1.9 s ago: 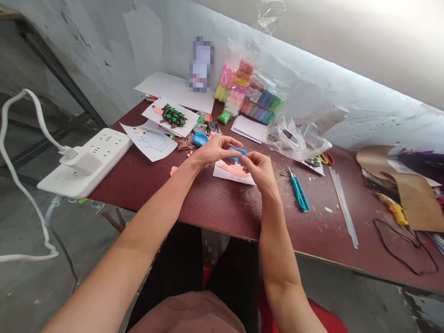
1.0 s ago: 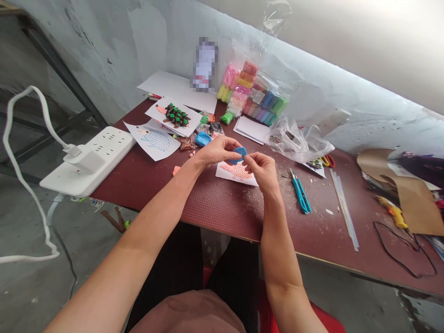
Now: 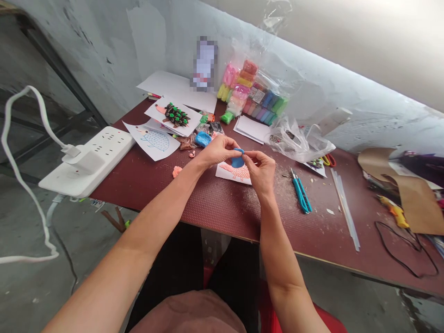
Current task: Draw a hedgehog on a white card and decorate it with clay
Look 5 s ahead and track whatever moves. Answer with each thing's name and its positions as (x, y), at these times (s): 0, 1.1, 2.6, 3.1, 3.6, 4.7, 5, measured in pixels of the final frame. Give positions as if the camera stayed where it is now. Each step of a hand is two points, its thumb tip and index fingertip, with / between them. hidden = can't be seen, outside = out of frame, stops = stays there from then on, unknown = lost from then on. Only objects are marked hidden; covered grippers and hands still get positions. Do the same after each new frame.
right hand: (242, 154)/(240, 155) (242, 155)/(238, 154) (240, 156)/(239, 159) stops

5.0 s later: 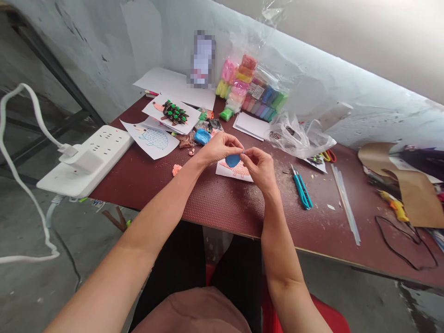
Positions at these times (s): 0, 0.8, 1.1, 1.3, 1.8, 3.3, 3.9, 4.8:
flat piece of blue clay: (232, 160) (241, 162) (242, 165) (242, 164) (243, 162) (241, 161) (222, 126) (224, 131)
clear packet of blue clay: (202, 137) (202, 137) (202, 137) (202, 137) (202, 137) (202, 137) (207, 143) (215, 152)
left hand: (243, 152)/(243, 153) (248, 155)/(245, 156) (250, 160)/(246, 161) (249, 158)/(244, 162) (246, 163)/(247, 157) (242, 162)/(244, 159) (227, 121)/(222, 122) (230, 137)/(227, 127)
right hand: (239, 154)/(240, 159) (244, 161)/(246, 165) (244, 163)/(247, 166) (247, 160)/(247, 164) (246, 158)/(247, 163) (245, 158)/(246, 160) (228, 149)/(226, 153) (228, 129)/(231, 136)

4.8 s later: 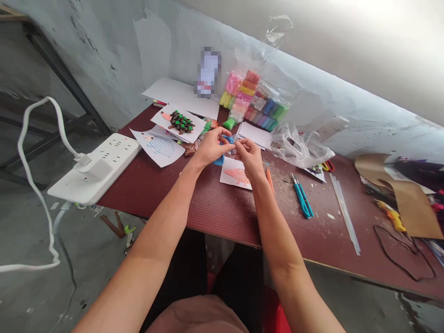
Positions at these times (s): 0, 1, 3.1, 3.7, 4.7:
flat piece of blue clay: (228, 141) (230, 143) (234, 149) (224, 143) hidden
left hand: (234, 146)/(231, 137) (225, 143)/(228, 140) (223, 148)/(233, 145) (216, 141)/(224, 141) (223, 132)/(226, 138)

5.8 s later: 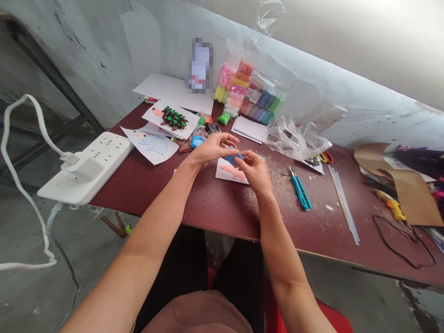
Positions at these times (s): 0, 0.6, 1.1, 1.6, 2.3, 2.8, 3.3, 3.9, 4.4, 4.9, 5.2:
left hand: (237, 153)/(238, 147) (238, 155)/(238, 148) (239, 158)/(239, 146) (238, 161)/(239, 148) (241, 165)/(241, 151) (245, 161)/(240, 159) (244, 157)/(238, 155) (242, 163)/(239, 160) (245, 156)/(240, 156) (241, 153)/(241, 150) (240, 152)/(239, 153)
right hand: (232, 156)/(234, 159) (234, 156)/(239, 159) (239, 154)/(242, 158) (239, 152)/(240, 158) (239, 152)/(237, 156) (242, 151)/(241, 155) (244, 149)/(243, 157) (241, 151)/(242, 157) (244, 150)/(243, 159) (237, 155)/(241, 160) (239, 153)/(242, 157)

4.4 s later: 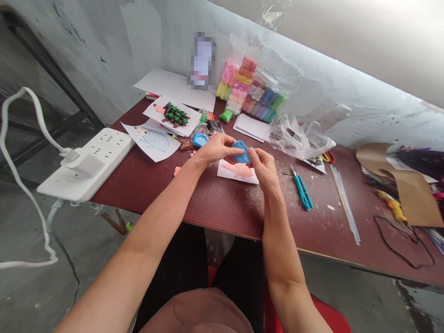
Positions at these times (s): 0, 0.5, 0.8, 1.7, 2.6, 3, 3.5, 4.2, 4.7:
flat piece of blue clay: (241, 152) (240, 152) (237, 153) (235, 151) (237, 164) (243, 164) (247, 162) (241, 167) (241, 168)
left hand: (248, 155)/(242, 155) (243, 152)/(243, 149) (243, 150)/(242, 151) (243, 147)/(240, 149) (248, 158)/(248, 159) (248, 162)/(246, 163) (241, 162)/(244, 153) (232, 153)/(236, 152) (227, 157)/(234, 155)
right hand: (246, 148)/(245, 157) (240, 154)/(243, 159) (241, 151)/(244, 155) (241, 151)/(238, 148) (242, 161)/(243, 167) (247, 163)/(248, 169) (249, 160)/(251, 163) (243, 164)/(245, 169) unknown

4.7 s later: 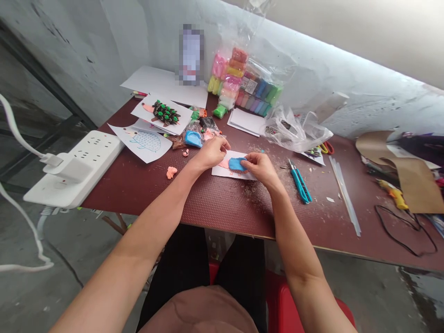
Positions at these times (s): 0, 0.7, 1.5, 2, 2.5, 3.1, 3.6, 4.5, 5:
left hand: (222, 154)/(229, 152) (221, 158)/(230, 156) (222, 156)/(231, 155) (223, 158)/(234, 157) (223, 160)/(234, 160) (223, 158)/(234, 158) (223, 159)/(233, 160) (222, 155)/(232, 150) (223, 157)/(233, 158)

